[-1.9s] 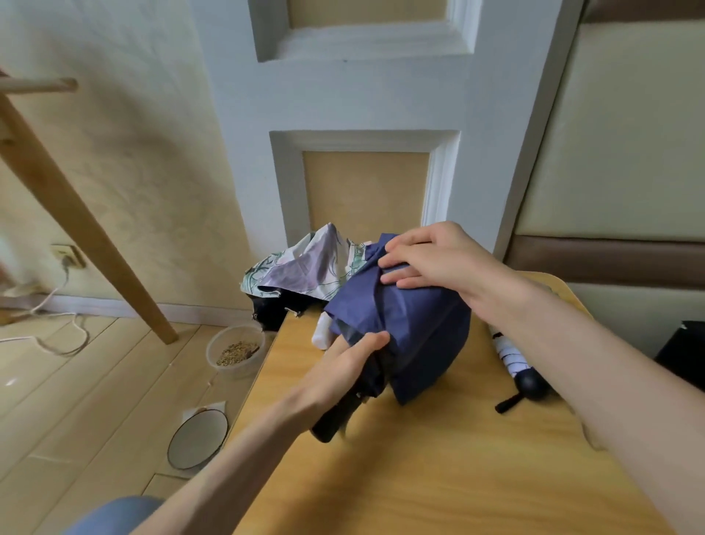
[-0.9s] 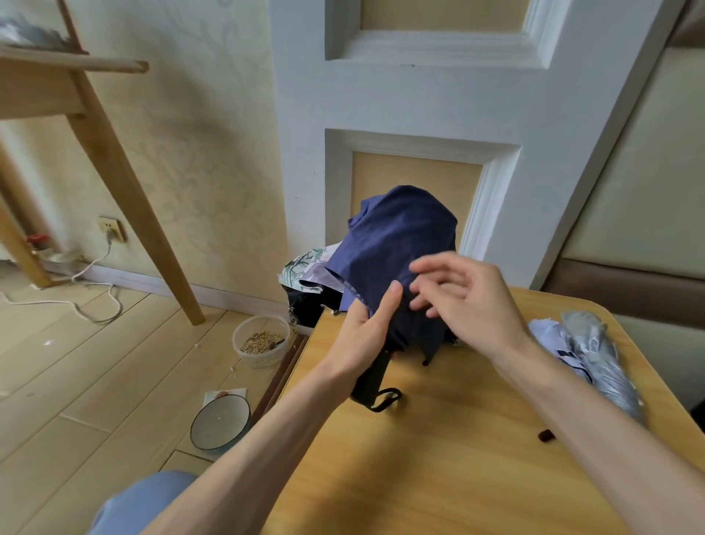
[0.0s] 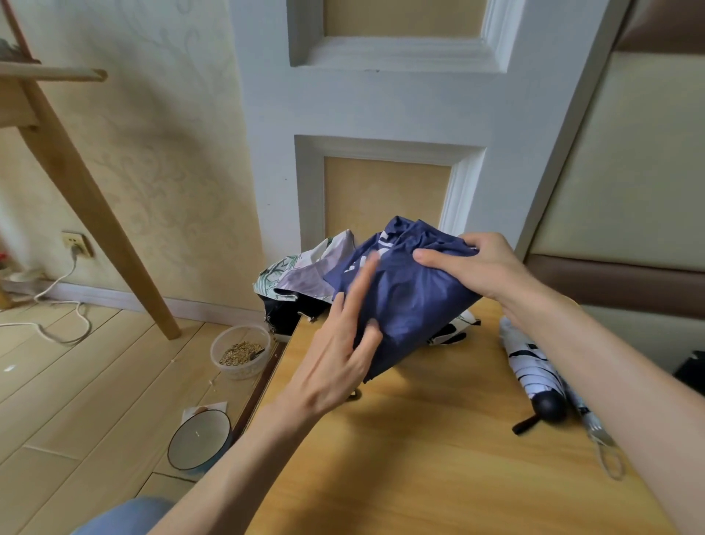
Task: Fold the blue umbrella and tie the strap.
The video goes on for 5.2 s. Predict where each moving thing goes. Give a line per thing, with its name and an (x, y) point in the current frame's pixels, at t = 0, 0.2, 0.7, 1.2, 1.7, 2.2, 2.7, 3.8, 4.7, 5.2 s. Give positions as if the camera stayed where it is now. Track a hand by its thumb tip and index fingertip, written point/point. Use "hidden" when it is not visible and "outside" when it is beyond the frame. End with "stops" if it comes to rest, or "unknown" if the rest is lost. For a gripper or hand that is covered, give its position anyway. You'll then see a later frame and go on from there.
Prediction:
blue folding umbrella: (402, 292) (399, 284) (386, 277) (385, 275) (388, 276) (392, 280) (407, 289) (404, 306) (432, 330) (425, 319)
left hand: (372, 318)/(369, 253) (412, 340)/(373, 261) (406, 334)/(351, 258) (403, 334)/(355, 262) (408, 333)/(355, 257) (409, 335)/(381, 265) (424, 347)/(365, 261) (394, 304)/(391, 327) (440, 386)/(412, 371) (437, 363)/(401, 305)
right hand: (413, 253)/(431, 253) (409, 250)/(427, 242) (430, 240)/(437, 235) (428, 224)/(432, 247) (423, 218)/(428, 226) (414, 227)/(420, 231) (416, 245)/(427, 243) (420, 296)/(431, 258) (418, 287)/(439, 266) (409, 270)/(432, 256)

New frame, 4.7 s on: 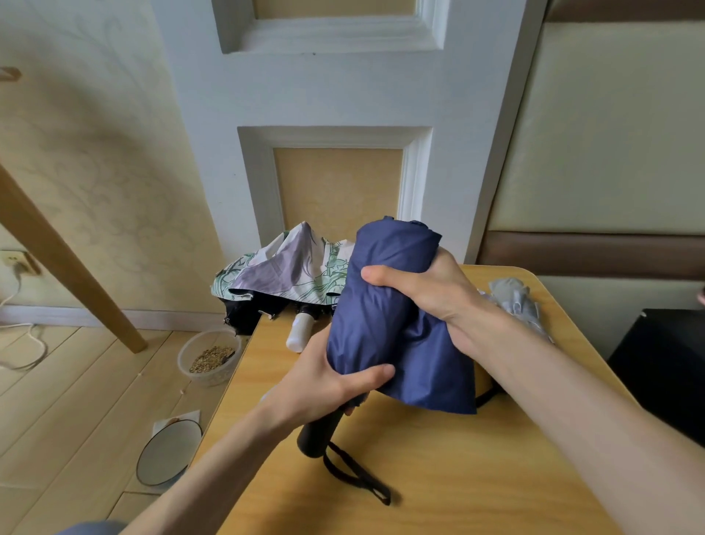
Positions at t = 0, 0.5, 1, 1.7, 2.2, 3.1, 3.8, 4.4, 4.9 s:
blue folding umbrella: (380, 314) (374, 305) (364, 305) (363, 303) (335, 293) (341, 291) (364, 305) (361, 306) (368, 314)
left hand: (392, 370)/(364, 358) (388, 347)/(349, 292) (361, 309)/(339, 347) (343, 306)/(327, 342) (342, 311)/(325, 328) (346, 322)/(318, 315) (360, 348)/(335, 335) (360, 346)/(335, 334) (369, 357)/(345, 342)
right hand: (362, 272)/(384, 250) (354, 256)/(376, 240) (376, 273)/(390, 226) (445, 313)/(439, 284) (399, 384)/(428, 265) (437, 310)/(446, 250) (424, 336)/(417, 306) (433, 330)/(415, 300) (415, 351)/(409, 347)

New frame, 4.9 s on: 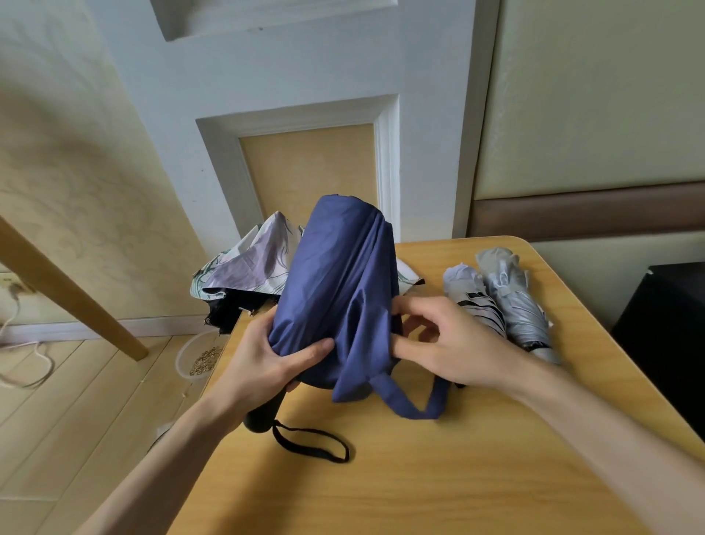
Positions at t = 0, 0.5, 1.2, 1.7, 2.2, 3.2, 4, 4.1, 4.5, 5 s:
blue folding umbrella: (331, 300) (326, 297) (333, 302) (316, 289) (309, 282) (306, 279) (324, 308) (335, 311) (324, 293) (318, 294)
left hand: (334, 345)/(312, 332) (325, 337)/(303, 330) (329, 343)/(311, 331) (307, 331)/(286, 316) (299, 321)/(277, 315) (316, 324)/(285, 312) (350, 347)/(327, 318) (347, 344)/(326, 330) (336, 330)/(320, 330) (330, 316)/(319, 341)
right hand: (382, 335)/(373, 331) (409, 329)/(380, 343) (396, 322)/(381, 320) (452, 246)/(433, 257) (451, 255)/(442, 243) (409, 289)/(406, 281) (260, 221)/(260, 233) (245, 228)/(255, 239) (312, 181)/(304, 175) (305, 208)/(305, 211)

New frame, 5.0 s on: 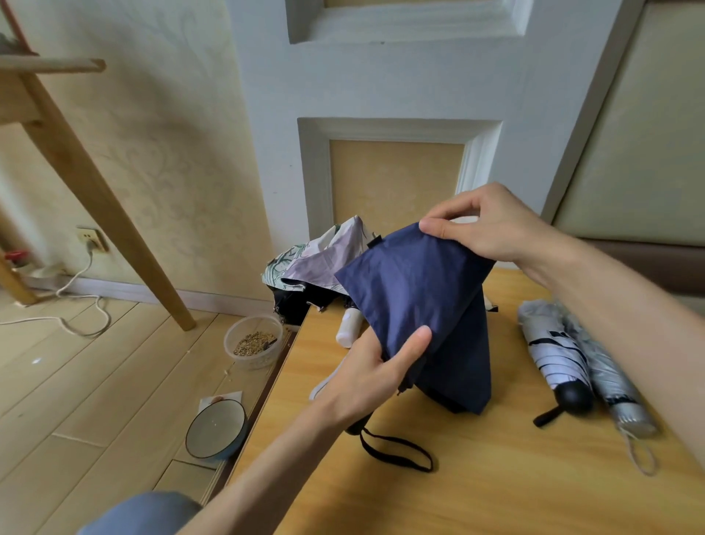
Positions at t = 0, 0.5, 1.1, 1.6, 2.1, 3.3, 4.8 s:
blue folding umbrella: (421, 309) (415, 302) (417, 301) (419, 300) (410, 293) (431, 309) (394, 292)
left hand: (431, 332)/(414, 354) (417, 322)/(412, 338) (417, 324)/(411, 329) (419, 328)/(408, 334) (415, 316)/(403, 339) (423, 325)/(419, 324) (402, 303)/(378, 294)
right hand: (419, 224)/(420, 226) (426, 230)/(438, 233) (419, 226)/(435, 250) (408, 203)/(428, 216) (444, 225)/(441, 229) (426, 251)/(442, 250) (449, 273)/(456, 266)

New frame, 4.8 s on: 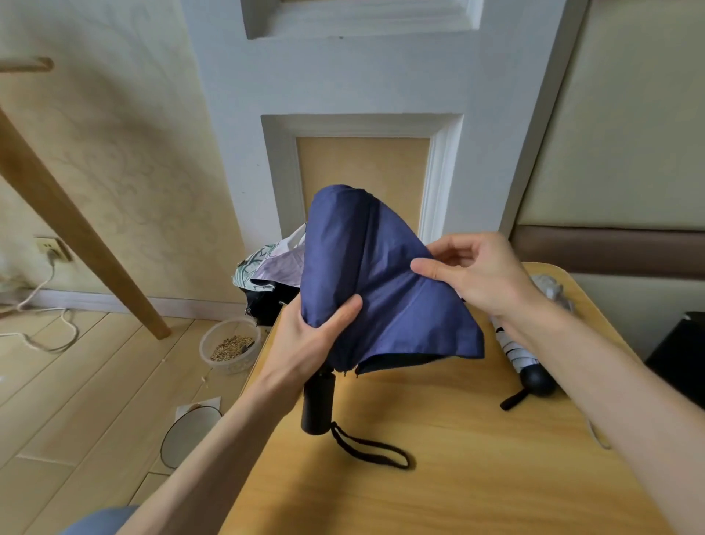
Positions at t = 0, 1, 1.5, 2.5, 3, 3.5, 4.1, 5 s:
blue folding umbrella: (358, 287) (337, 283) (328, 279) (322, 269) (341, 281) (345, 286) (345, 282) (344, 277)
left hand: (364, 297)/(343, 290) (344, 286)/(325, 276) (335, 283)/(312, 274) (334, 282)/(307, 265) (335, 300)/(321, 272) (341, 303)/(328, 275) (338, 296)/(327, 281) (314, 293)/(322, 274)
right hand: (412, 265)/(418, 258) (417, 360)/(416, 273) (408, 317)/(417, 267) (424, 272)/(411, 234) (388, 267)/(381, 225) (402, 272)/(390, 261) (423, 241)/(409, 243) (440, 250)/(437, 252)

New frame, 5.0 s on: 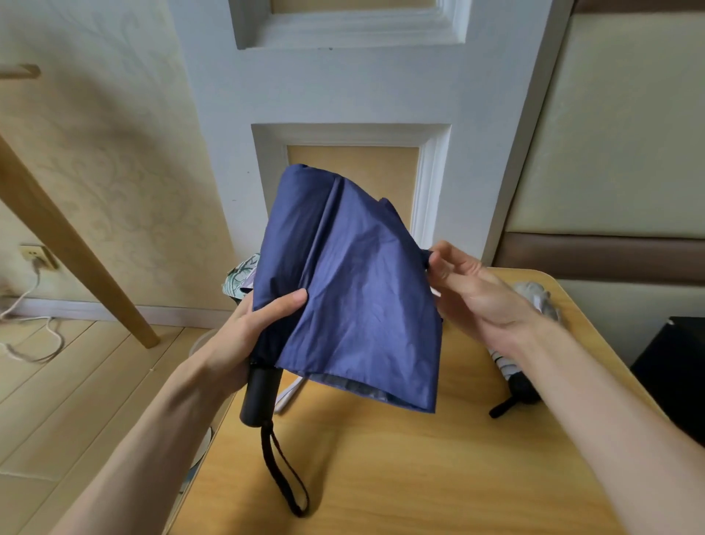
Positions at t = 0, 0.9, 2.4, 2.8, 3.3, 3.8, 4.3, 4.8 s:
blue folding umbrella: (333, 287) (319, 288) (316, 281) (319, 284) (322, 282) (319, 294) (327, 290) (350, 292)
left hand: (302, 303)/(311, 283) (314, 302)/(307, 292) (313, 303)/(290, 274) (328, 307)/(294, 273) (330, 322)/(297, 264) (348, 361)/(316, 278) (352, 325)/(347, 328) (349, 344)/(346, 324)
right hand: (427, 260)/(424, 262) (382, 270)/(388, 263) (405, 246)/(396, 257) (403, 235)/(399, 250) (408, 218)/(403, 231) (366, 211)/(360, 218) (342, 210)/(359, 194) (337, 231)/(379, 215)

